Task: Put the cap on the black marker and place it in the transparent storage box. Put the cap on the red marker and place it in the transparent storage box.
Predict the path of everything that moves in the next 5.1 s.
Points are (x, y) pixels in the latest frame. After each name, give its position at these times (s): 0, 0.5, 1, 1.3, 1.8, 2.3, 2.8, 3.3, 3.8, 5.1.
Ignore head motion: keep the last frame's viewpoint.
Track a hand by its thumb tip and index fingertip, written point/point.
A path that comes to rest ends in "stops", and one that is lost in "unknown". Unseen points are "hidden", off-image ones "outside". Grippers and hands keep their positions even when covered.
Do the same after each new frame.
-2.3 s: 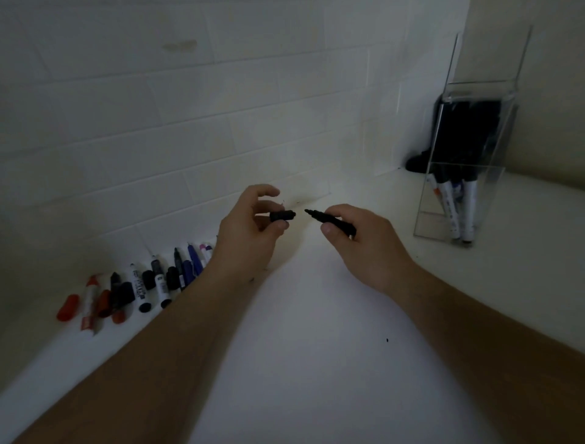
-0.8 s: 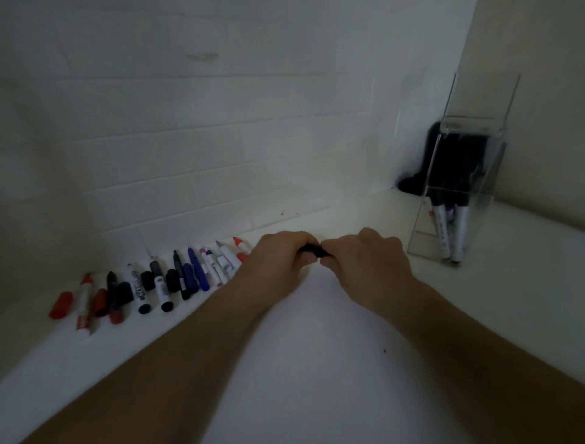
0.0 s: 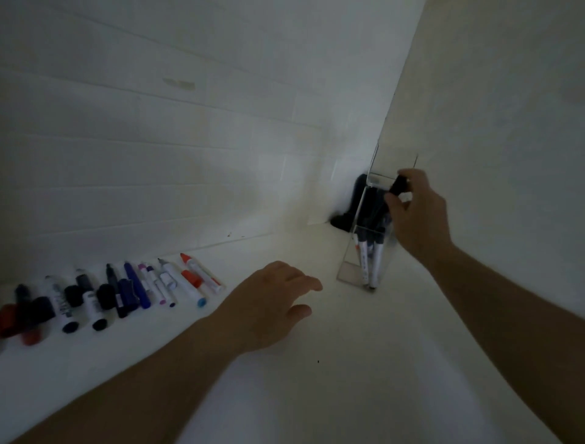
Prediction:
white marker with red tip: (201, 273) (201, 273) (201, 273) (213, 273) (289, 260) (285, 266) (283, 269) (278, 264) (275, 269) hidden
red marker cap: (191, 278) (191, 278) (191, 278) (191, 278) (200, 270) (242, 252) (249, 264) (258, 260) (262, 267) (382, 225)
left hand: (312, 302)/(323, 278) (307, 306)/(314, 296) (169, 240)/(197, 228) (183, 254)/(200, 256) (199, 267)/(208, 267) (237, 256)/(245, 253) (249, 263)/(254, 258) (254, 262)/(255, 262) (263, 266)/(258, 272) (298, 316)/(318, 296)
right hand: (390, 195)/(399, 176) (371, 232)/(370, 226) (234, 283)/(221, 273) (220, 280)/(226, 279) (282, 267)/(289, 258) (276, 261)/(267, 255) (271, 268)/(266, 263) (273, 264)/(270, 259) (271, 269)/(268, 271) (379, 228)/(378, 223)

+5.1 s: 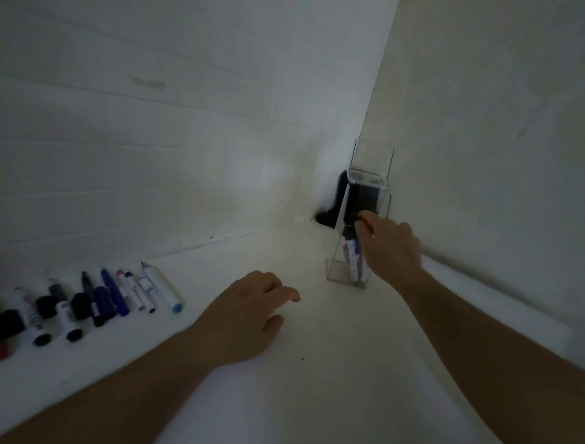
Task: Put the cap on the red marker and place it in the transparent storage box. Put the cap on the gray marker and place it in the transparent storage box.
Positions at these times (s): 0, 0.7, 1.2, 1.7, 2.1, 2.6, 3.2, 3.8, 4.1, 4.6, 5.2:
white marker with red tip: hidden (305, 249) (288, 254) stops
red marker cap: (364, 221) (304, 231) (287, 226) stops
white marker with gray tip and light blue end: (163, 287) (163, 287) (163, 287) (194, 275) (221, 263) (225, 267) (221, 275) (224, 276) (254, 226) (300, 210) (294, 252)
wide white marker cap: (146, 286) (146, 286) (146, 286) (155, 277) (162, 269) (171, 260) (191, 272) (196, 272) (242, 210) (302, 182) (302, 202)
transparent tiered storage box: (360, 220) (315, 207) (302, 206) stops
left hand: (282, 315)/(301, 294) (227, 278)/(247, 269) (111, 256)/(144, 247) (157, 282)/(162, 262) (168, 259)/(174, 248) (172, 266)/(183, 257) (190, 272)/(200, 263) (202, 272)/(204, 275) (179, 254)/(189, 217) (213, 305)/(230, 292) (173, 282)/(202, 281)
right hand: (361, 223)/(361, 218) (292, 248)/(300, 216) (189, 279)/(181, 261) (203, 281)/(219, 284) (216, 273)/(227, 257) (217, 270)/(213, 260) (214, 274)/(214, 278) (215, 271)/(214, 276) (252, 225)/(247, 226) (296, 199)/(305, 173) (302, 210)/(289, 186)

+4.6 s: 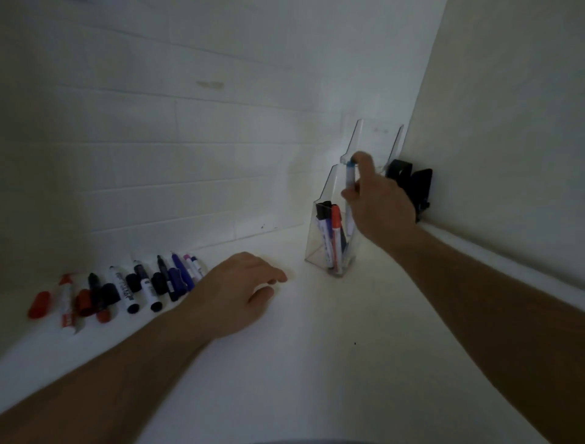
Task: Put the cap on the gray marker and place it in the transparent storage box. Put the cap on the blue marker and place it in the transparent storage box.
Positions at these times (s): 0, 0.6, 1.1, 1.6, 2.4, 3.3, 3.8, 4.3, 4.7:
white marker with gray tip and light blue end: (350, 197) (345, 237) stops
wide white marker cap: (351, 170) (351, 190) (351, 204) stops
thin white marker with blue band: (208, 279) (208, 279) (208, 279) (221, 266) (240, 246) (237, 251) (233, 257) (243, 253) (315, 172)
thin white marker cap: hidden hidden hidden hidden (203, 240) (213, 248) (224, 256) (231, 247) (334, 144)
left hand: (268, 287)/(283, 276) (232, 265)/(258, 265) (153, 235)/(179, 226) (192, 263)/(205, 258) (201, 237)/(208, 234) (209, 247)/(220, 246) (221, 254)/(227, 253) (220, 243)/(232, 235) (259, 270)/(268, 258)
right hand: (345, 188)/(354, 161) (351, 198)/(337, 175) (204, 280)/(195, 276) (217, 274)/(211, 276) (249, 246)/(249, 259) (242, 248)/(241, 249) (235, 251)/(233, 254) (245, 248)/(240, 252) (322, 157)/(319, 162)

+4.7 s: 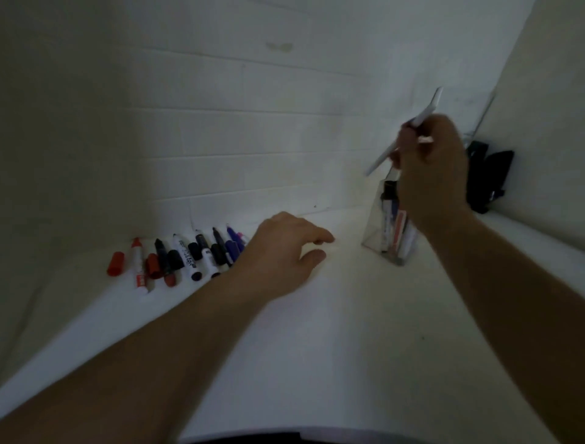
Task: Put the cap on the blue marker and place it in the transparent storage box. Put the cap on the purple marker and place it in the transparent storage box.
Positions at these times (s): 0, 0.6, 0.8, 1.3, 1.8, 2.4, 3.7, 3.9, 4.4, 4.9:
thin white marker with blue band: (397, 145) (403, 189) (405, 202) (409, 229) stops
thin white marker cap: (426, 112) (422, 158) (421, 171) (418, 200) stops
thin white marker with purple band: (256, 251) (256, 251) (256, 251) (256, 251) (317, 244) (312, 241) (316, 239) (312, 241) (318, 247) (435, 164)
thin white marker cap: hidden hidden hidden hidden hidden (270, 220) (291, 230) (296, 235) (303, 239) (473, 124)
left hand: (322, 250)/(330, 238) (340, 273)/(353, 263) (338, 268)/(349, 259) (202, 201)/(217, 194) (261, 251)/(246, 240) (274, 221)/(273, 211) (285, 232)/(292, 231) (296, 238)/(302, 231) (299, 238)/(298, 245) (314, 250)/(324, 208)
right hand: (406, 128)/(403, 133) (414, 183)/(415, 178) (412, 197)/(414, 186) (266, 256)/(254, 245) (327, 249)/(323, 237) (318, 239)/(314, 239) (317, 235)/(312, 227) (317, 237)/(312, 232) (316, 236)/(309, 239) (454, 136)/(444, 147)

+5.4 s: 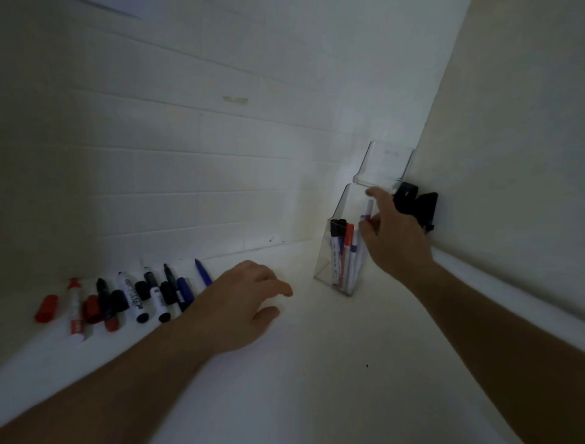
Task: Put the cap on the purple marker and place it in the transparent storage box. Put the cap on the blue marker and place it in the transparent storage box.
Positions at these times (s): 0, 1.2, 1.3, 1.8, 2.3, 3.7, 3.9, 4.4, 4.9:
thin white marker with purple band: (364, 236) (359, 266) stops
thin white marker cap: (370, 207) (368, 242) stops
blue pen: (203, 273) (229, 276) (242, 282) (259, 275) (278, 259) (266, 272) (268, 270) (299, 230) (354, 208)
blue pen cap: (185, 291) (185, 291) (185, 291) (212, 288) (230, 257) (243, 263) (248, 262) (303, 204) (359, 189)
left hand: (277, 306)/(293, 287) (166, 261)/(198, 252) (183, 277)/(208, 273) (212, 296)/(208, 290) (218, 264)/(229, 256) (234, 265)/(243, 268) (241, 266)/(249, 265) (262, 269)/(262, 232) (284, 302)/(295, 277)
right hand: (362, 219)/(366, 194) (229, 280)/(238, 280) (244, 283)/(258, 284) (257, 276)/(265, 279) (270, 263)/(268, 257) (247, 273)/(247, 275) (247, 267)/(249, 266) (294, 218)/(294, 208) (351, 204)/(358, 174)

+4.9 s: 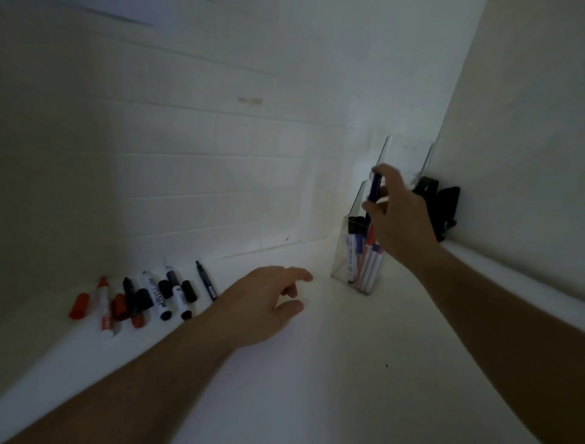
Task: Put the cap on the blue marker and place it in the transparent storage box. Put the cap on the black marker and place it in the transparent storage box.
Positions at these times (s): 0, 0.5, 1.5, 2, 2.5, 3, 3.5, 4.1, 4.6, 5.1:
blue pen cap: (376, 186) (374, 199) (370, 223) (370, 223) (370, 223) (370, 223) (370, 223) hidden hidden hidden
slim black pen: (207, 281) (207, 281) (258, 266) (286, 257) (280, 270) (282, 272) (283, 274) (337, 212) (384, 226) hidden
slim black pen cap: (188, 291) (188, 291) (203, 268) (210, 258) (235, 262) (246, 267) (256, 271) (351, 181) (386, 207) hidden
left hand: (302, 301)/(312, 276) (298, 304)/(307, 292) (197, 295)/(204, 286) (220, 262)/(224, 258) (240, 269)/(246, 262) (245, 273)/(255, 258) (250, 271)/(257, 267) (290, 278)/(295, 262) (302, 314)/(312, 300) (264, 271)/(274, 270)
right hand: (368, 201)/(374, 171) (380, 225)/(375, 228) (257, 281)/(264, 283) (288, 266)/(291, 266) (270, 273)/(267, 272) (272, 275)/(269, 271) (272, 274)/(268, 277) (342, 191)/(341, 187) (385, 212)/(384, 199) (342, 227)/(325, 219)

